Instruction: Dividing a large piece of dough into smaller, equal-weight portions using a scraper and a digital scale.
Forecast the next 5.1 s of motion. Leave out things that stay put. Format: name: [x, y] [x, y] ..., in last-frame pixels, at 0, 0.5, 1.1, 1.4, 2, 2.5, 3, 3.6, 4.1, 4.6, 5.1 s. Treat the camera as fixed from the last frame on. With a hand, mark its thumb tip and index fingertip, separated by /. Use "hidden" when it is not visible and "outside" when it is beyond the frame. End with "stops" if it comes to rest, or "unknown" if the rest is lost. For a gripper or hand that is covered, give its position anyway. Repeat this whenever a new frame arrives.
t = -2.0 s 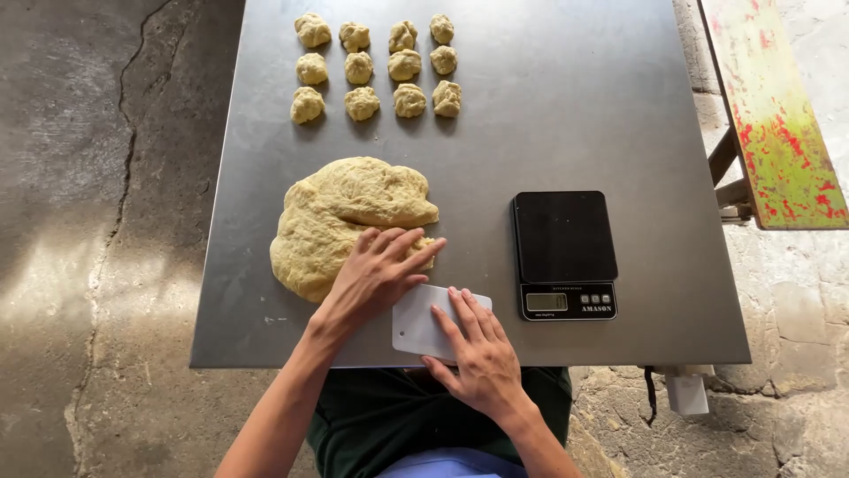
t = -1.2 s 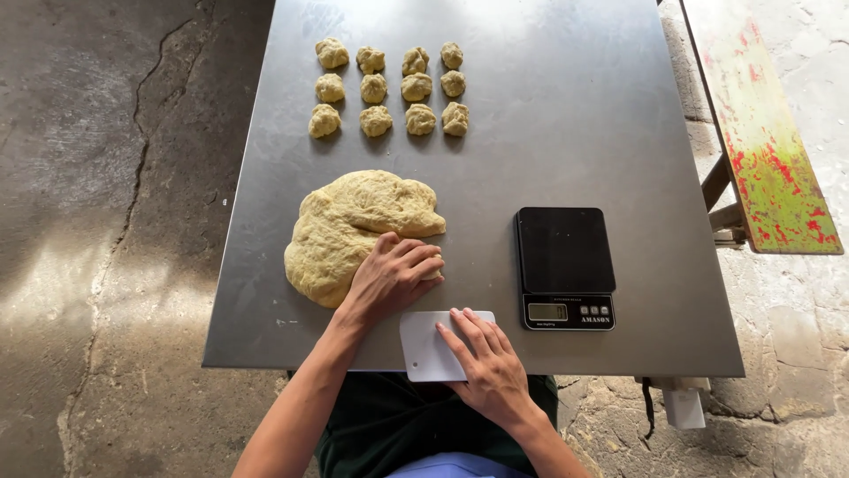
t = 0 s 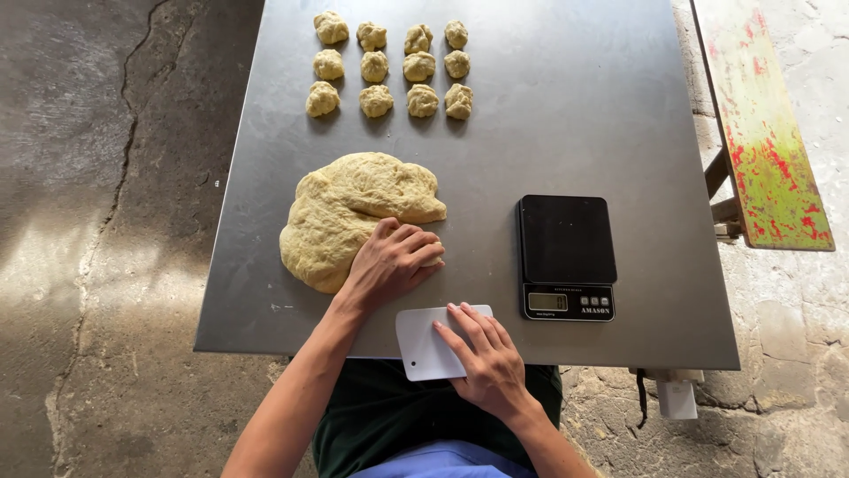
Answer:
white plastic dough scraper: [444, 341] [455, 351] [507, 344] [505, 326] [465, 273] [454, 273] [452, 263] [433, 240] [439, 247] [445, 255] [500, 313]
left hand: [443, 258]/[435, 255] [439, 267]/[439, 240] [451, 270]/[461, 231] [430, 255]/[440, 246] [437, 263]/[436, 253] [438, 274]/[438, 256] [435, 265]/[436, 258] [431, 263]/[429, 262] [435, 253]/[439, 253] stops
right hand: [449, 354]/[437, 323] [471, 362]/[454, 333] [511, 357]/[504, 364] [513, 343]/[502, 331] [471, 271]/[472, 266] [459, 276]/[460, 274] [457, 277]/[473, 209] [445, 271]/[439, 204] [452, 304]/[447, 238] [459, 294]/[453, 224] [507, 323]/[551, 271]

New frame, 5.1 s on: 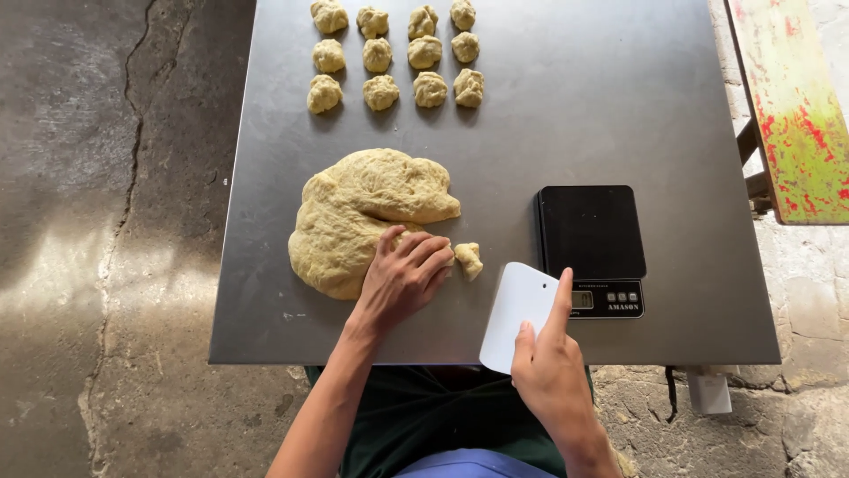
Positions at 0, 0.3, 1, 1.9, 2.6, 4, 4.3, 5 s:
white plastic dough scraper: [520, 319] [491, 316] [479, 314] stops
cut chunk of dough: [468, 259] [468, 259] [473, 268] [475, 284] [473, 287] [594, 231] stops
left hand: [448, 260]/[448, 257] [456, 272]/[457, 250] [472, 274]/[471, 253] [483, 295]/[482, 260] [476, 295]/[470, 254] [430, 307]/[444, 288] stops
right hand: [528, 328]/[573, 270] [499, 323]/[546, 278] [494, 318]/[524, 273] [522, 314]/[529, 279] [515, 310]/[523, 278] [592, 246]/[606, 212] [487, 314]/[483, 304] [476, 319]/[471, 310]

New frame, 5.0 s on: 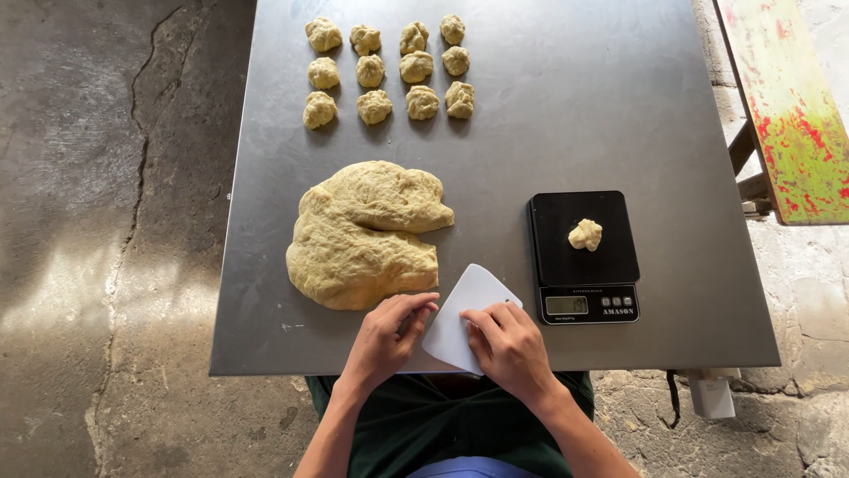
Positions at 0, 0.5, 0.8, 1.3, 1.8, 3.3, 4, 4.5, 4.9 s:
white plastic dough scraper: [471, 317] [471, 317] [471, 317] [471, 317] [471, 317] [456, 338] [456, 337] [475, 361] [495, 292]
left hand: [426, 314]/[437, 297] [427, 315]/[436, 298] [428, 299]/[431, 278] [433, 262]/[435, 264] [470, 252]/[470, 260] [478, 256]/[486, 246] [466, 257]/[452, 261] [446, 264]/[459, 258] [450, 263]/[460, 261]
right hand: [469, 324]/[464, 315] [470, 324]/[464, 315] [471, 321]/[464, 314] [472, 322]/[465, 315] [476, 322]/[464, 313] [468, 368]/[452, 327] [470, 365]/[453, 327] [478, 373]/[471, 344] [478, 315]/[512, 286]

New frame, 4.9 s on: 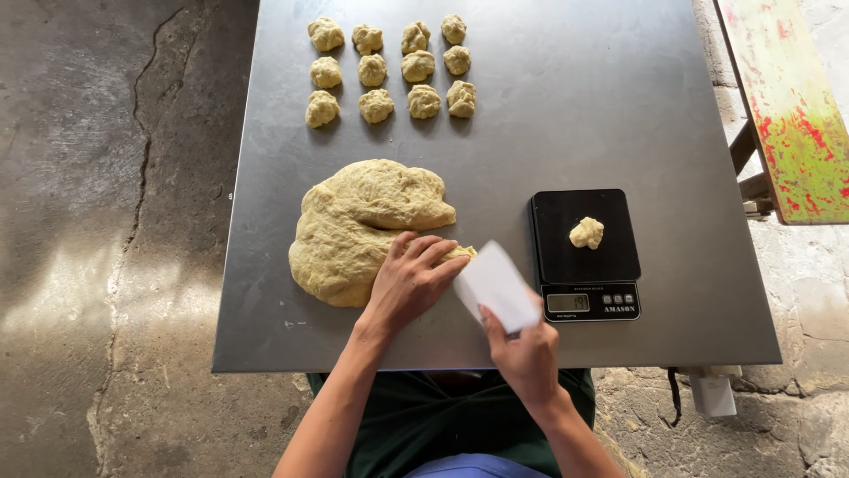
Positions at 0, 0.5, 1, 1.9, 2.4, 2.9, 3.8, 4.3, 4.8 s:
white plastic dough scraper: [499, 291] [494, 271] [476, 256] [479, 310] [479, 321] stops
small dough piece: hidden hidden hidden [475, 252] [475, 252] [475, 252] [582, 241] [579, 252] [579, 252]
left hand: [454, 262]/[464, 260] [458, 270]/[465, 263] [457, 270]/[464, 265] [457, 260]/[459, 263] [450, 265]/[461, 261] [463, 279]/[462, 263] stops
right hand: [482, 314]/[516, 285] [497, 285]/[520, 232] [479, 278]/[487, 214] [498, 348]/[487, 276] [479, 330]/[524, 284] [479, 274]/[494, 240] [583, 251]/[586, 237] [469, 308]/[464, 300] [471, 307]/[465, 300]

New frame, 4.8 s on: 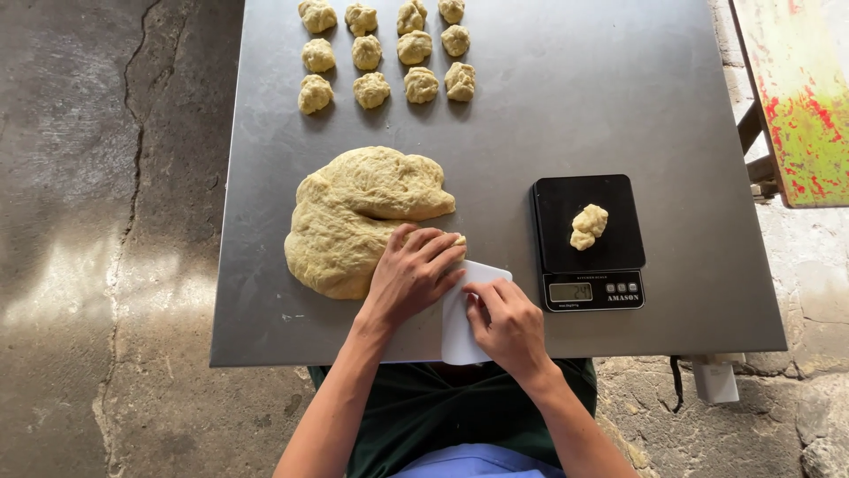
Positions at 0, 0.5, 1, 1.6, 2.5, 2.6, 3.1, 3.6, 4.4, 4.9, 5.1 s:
white plastic dough scraper: [476, 312] [476, 312] [474, 314] [524, 343] [531, 339] [528, 334] [526, 268] [494, 270] [472, 232] [505, 290] [507, 301]
left hand: [463, 270]/[461, 252] [461, 270]/[461, 250] [438, 247]/[444, 236] [450, 259]/[447, 239] [456, 249]/[471, 241] [460, 249]/[474, 236] [460, 263]/[464, 253] [460, 257]/[460, 254] [458, 258]/[457, 262] [449, 247]/[456, 247] [448, 248]/[453, 243]
right hand: [471, 297]/[465, 291] [465, 305]/[461, 297] [460, 372]/[459, 317] [559, 349]/[553, 343] [558, 318]/[539, 299] [543, 330]/[531, 291] [530, 271]/[534, 254] [498, 269]/[500, 237] [476, 242]/[485, 228] [509, 295]/[533, 256] [512, 304]/[554, 247]

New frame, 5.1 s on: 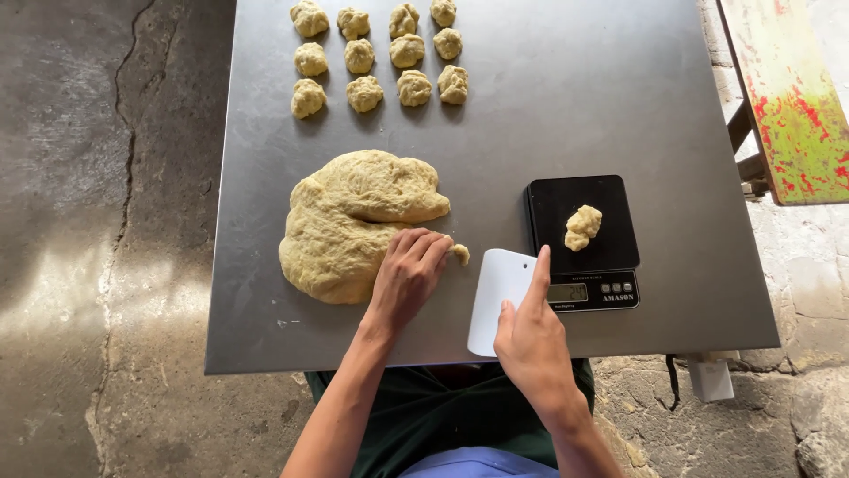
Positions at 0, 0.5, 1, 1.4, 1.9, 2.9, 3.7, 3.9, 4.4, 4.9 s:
white plastic dough scraper: [503, 303] [472, 300] [472, 300] [472, 300] [472, 300] [490, 307] [500, 311] [511, 293] [472, 277] [468, 272]
tiny dough piece: [460, 252] [460, 252] [537, 238] [566, 219] [558, 220] stops
left hand: [443, 250]/[448, 245] [448, 252]/[450, 246] [446, 251]/[451, 245] [447, 253]/[452, 247] [449, 253]/[453, 245] [436, 260]/[455, 245] [436, 252]/[447, 249] [438, 254]/[448, 246] [447, 263]/[448, 257] [449, 266]/[452, 262]
right hand: [508, 305]/[549, 248] [467, 279]/[487, 240] [542, 247]/[544, 234] [576, 227]/[575, 218] [455, 308]/[452, 292] [458, 332]/[458, 299] [505, 325]/[491, 309] [508, 302]/[525, 275] [480, 270]/[490, 222] [480, 270]/[486, 224]

